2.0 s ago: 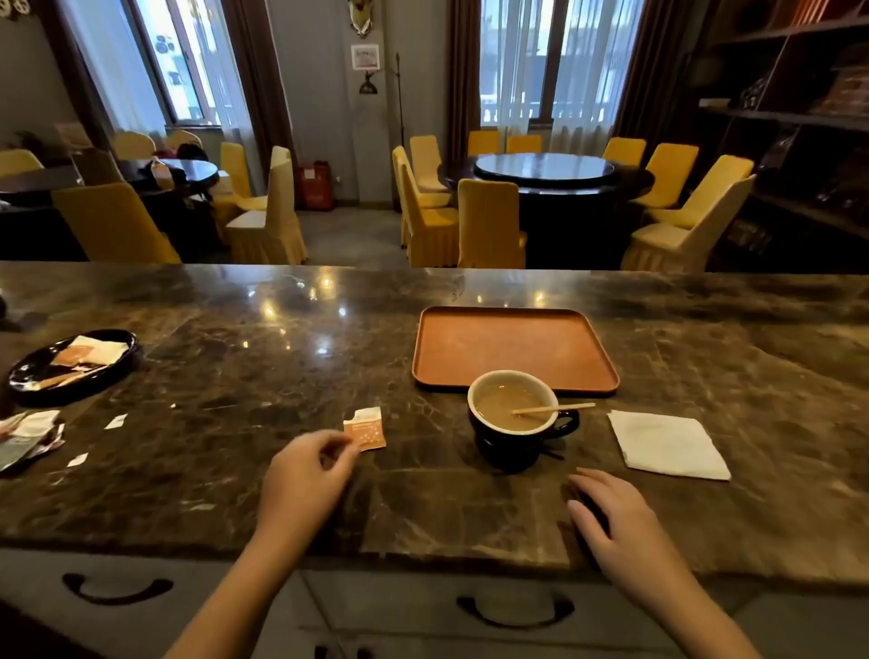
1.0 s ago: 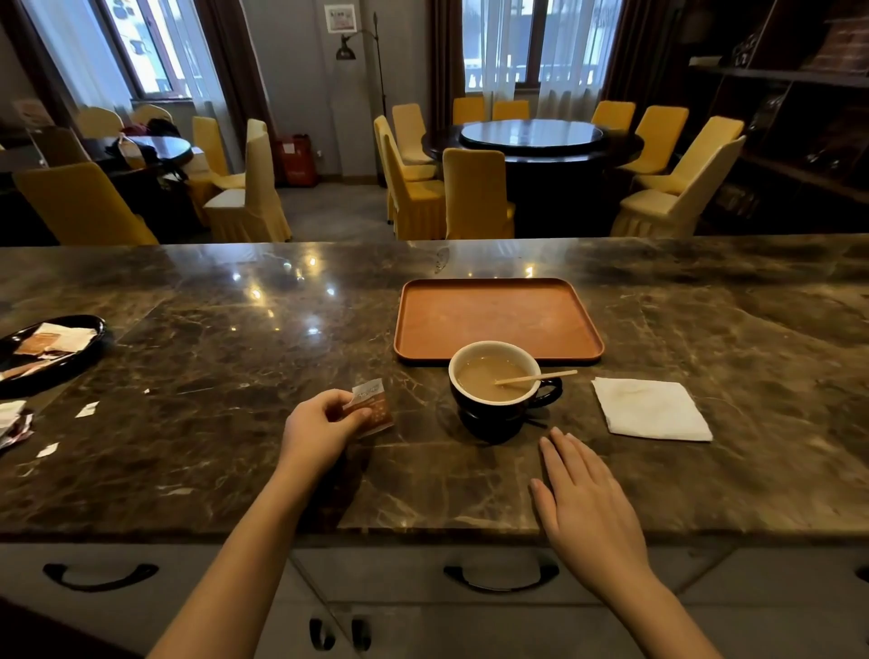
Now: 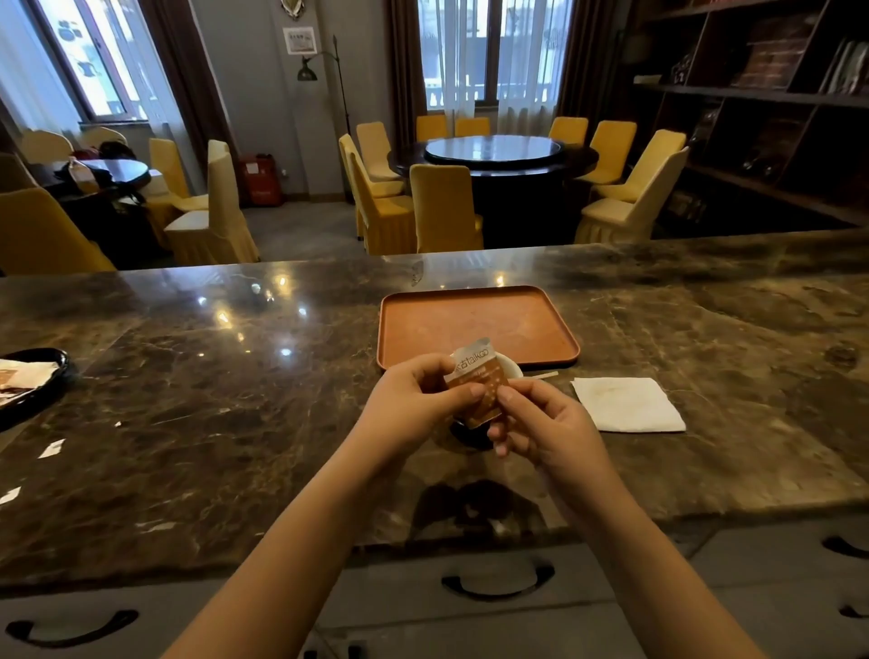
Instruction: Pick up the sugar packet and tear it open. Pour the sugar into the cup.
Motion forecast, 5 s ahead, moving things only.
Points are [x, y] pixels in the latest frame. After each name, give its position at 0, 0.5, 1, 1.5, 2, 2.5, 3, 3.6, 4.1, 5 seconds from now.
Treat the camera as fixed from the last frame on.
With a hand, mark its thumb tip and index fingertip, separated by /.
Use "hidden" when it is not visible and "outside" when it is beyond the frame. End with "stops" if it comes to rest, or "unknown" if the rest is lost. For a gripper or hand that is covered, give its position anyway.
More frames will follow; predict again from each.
orange and white sugar packet: [478, 383] [502, 340] [493, 338] [487, 344] [485, 346] [485, 344] [485, 343] stops
left hand: [479, 387]/[482, 374] [505, 310]/[509, 314] [493, 324]/[483, 333] [485, 334]/[481, 341] [493, 335]/[493, 342] [490, 335]/[491, 339] [493, 336]/[490, 341] [490, 335]/[490, 335] [493, 335]/[490, 338] [491, 344]/[492, 341]
right hand: [499, 391]/[481, 386] [510, 321]/[505, 331] [501, 329]/[497, 339] [495, 338]/[490, 340] [494, 341]/[486, 337] [494, 345]/[485, 331] [495, 345]/[485, 331] [497, 338]/[495, 337] stops

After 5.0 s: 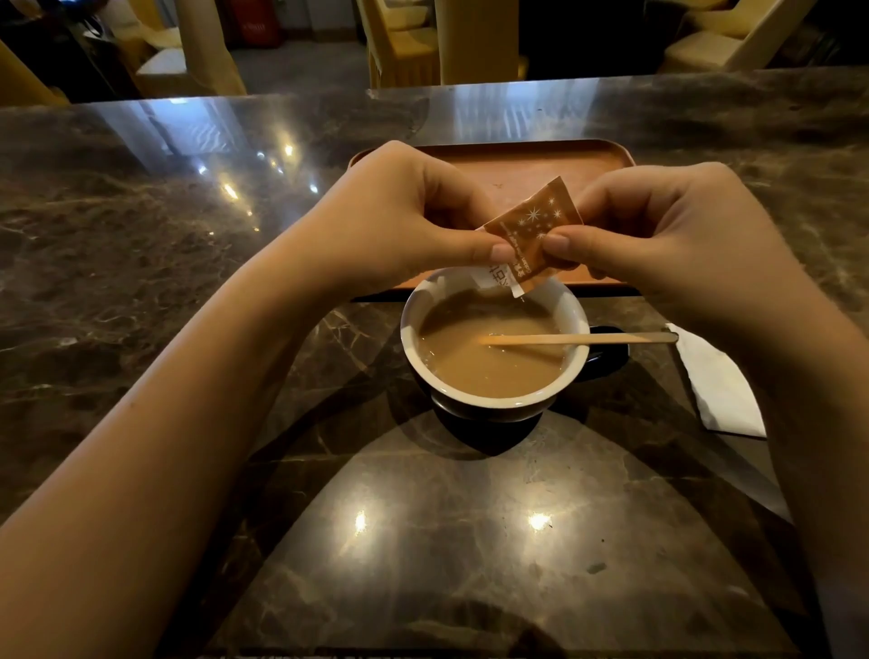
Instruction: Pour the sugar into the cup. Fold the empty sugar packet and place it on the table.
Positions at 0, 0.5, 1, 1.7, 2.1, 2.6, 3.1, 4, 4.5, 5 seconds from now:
orange and white sugar packet: [527, 240] [526, 242] [523, 242] [537, 228] [537, 228] [557, 217] [585, 167] outside outside [31, 271]
left hand: [526, 255]/[531, 247] [519, 255]/[523, 248] [518, 258]/[522, 251] [517, 243]/[526, 222] [513, 242]/[532, 210] [525, 213]/[548, 191] [542, 165]/[552, 154] outside [311, 57]/[337, 26] [151, 282]/[211, 247]
right hand: [540, 242]/[533, 234] [541, 240]/[532, 236] [540, 244]/[532, 237] [557, 230]/[548, 228] [558, 231]/[549, 228] [588, 226]/[566, 217] [582, 184]/[575, 146] [610, 3]/[582, 39] [264, 214]/[217, 130] [103, 139]/[105, 130]

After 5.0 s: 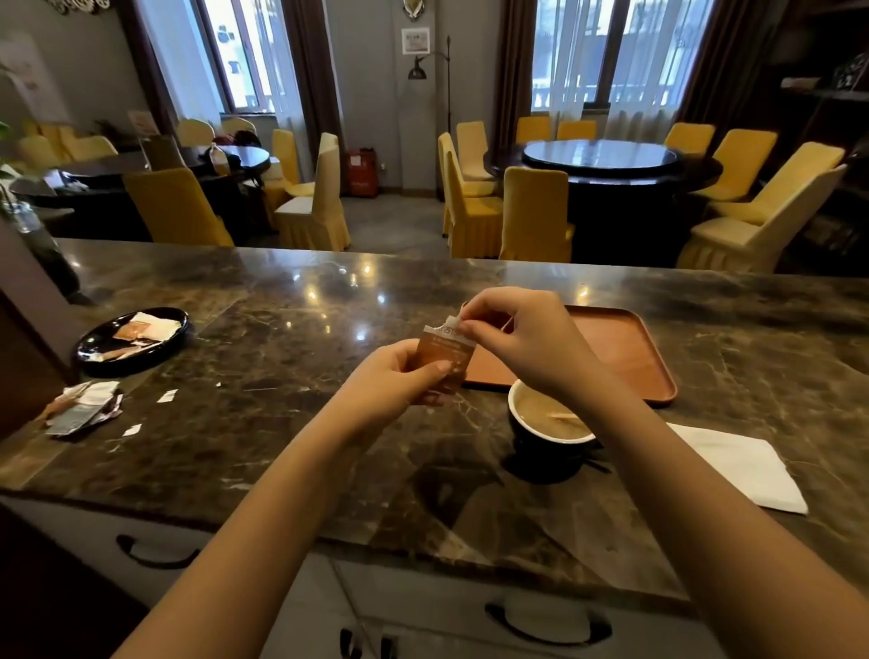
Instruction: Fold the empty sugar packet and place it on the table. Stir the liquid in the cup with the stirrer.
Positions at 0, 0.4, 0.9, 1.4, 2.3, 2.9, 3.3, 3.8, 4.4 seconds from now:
orange and white sugar packet: [443, 356] [435, 411] [435, 430] [422, 434] stops
wooden stirrer: [577, 417] [577, 417] [577, 417] [577, 417] [613, 419] [610, 416] [588, 401] [615, 405] [618, 413]
left hand: [452, 363]/[461, 353] [432, 415]/[436, 408] [430, 430]/[431, 430] [420, 436]/[397, 418] [506, 498]/[491, 438] stops
right hand: [456, 322]/[450, 317] [441, 378]/[438, 376] [581, 437]/[574, 428] [622, 421]/[636, 401] [629, 391]/[612, 402] [623, 384]/[608, 398] [606, 380]/[587, 395] [630, 375]/[615, 386] [628, 385]/[612, 399]

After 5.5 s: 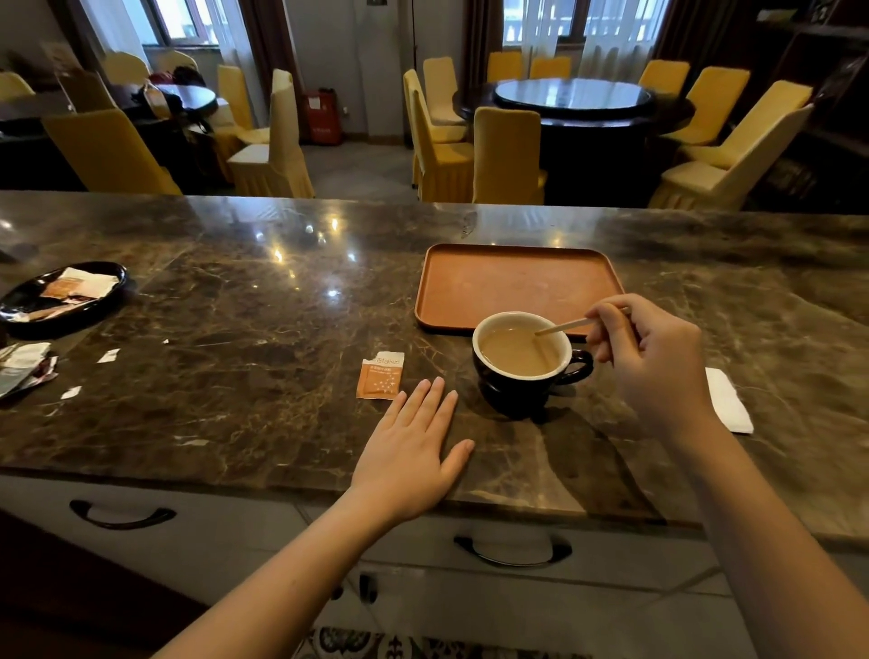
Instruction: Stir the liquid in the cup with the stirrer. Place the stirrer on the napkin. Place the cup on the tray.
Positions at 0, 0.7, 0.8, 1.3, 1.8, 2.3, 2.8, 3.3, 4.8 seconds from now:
wooden stirrer: [578, 322] [580, 326] [586, 325] [602, 334] [715, 356] [682, 426] [676, 427] [674, 426] [678, 442]
left hand: [469, 434]/[456, 379] [468, 434]/[455, 379] [468, 434]/[455, 379] [469, 433]/[455, 379] [469, 441]/[456, 379] [477, 443]/[458, 380] [470, 440]/[457, 380] [475, 438]/[456, 383] [487, 412]/[464, 361]
right hand: [605, 306]/[587, 314] [606, 316]/[589, 316] [613, 314]/[595, 316] [632, 325]/[611, 319] [761, 357]/[739, 339] [691, 465]/[684, 435] [685, 457]/[691, 439] [691, 458]/[694, 464] [572, 362]/[557, 348]

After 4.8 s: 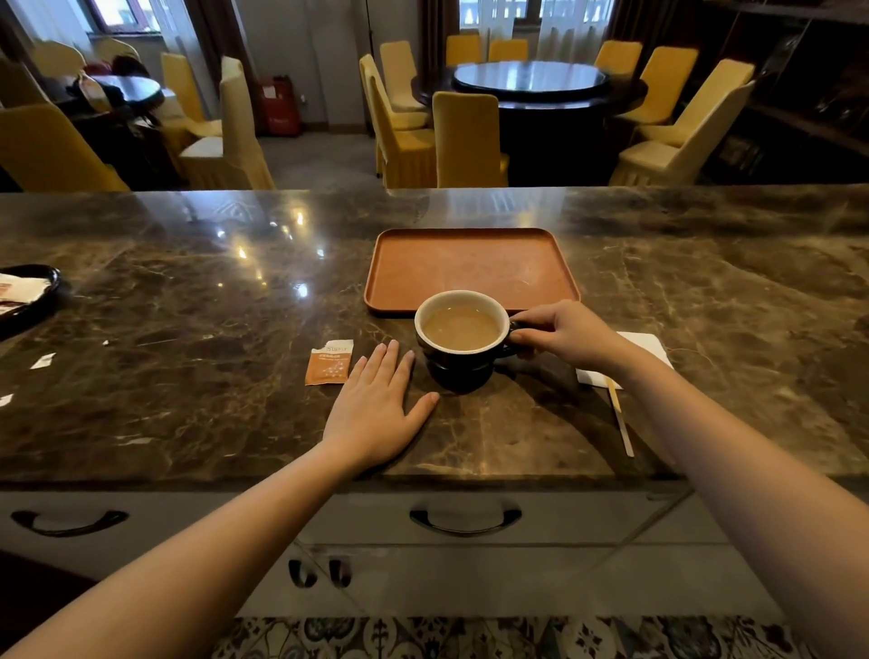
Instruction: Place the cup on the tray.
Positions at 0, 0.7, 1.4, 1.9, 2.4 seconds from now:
black cup with white interior: [462, 334] [481, 290] [472, 247] stops
right hand: [512, 335]/[498, 322] [532, 293]/[519, 276] [513, 250]/[507, 240] stops

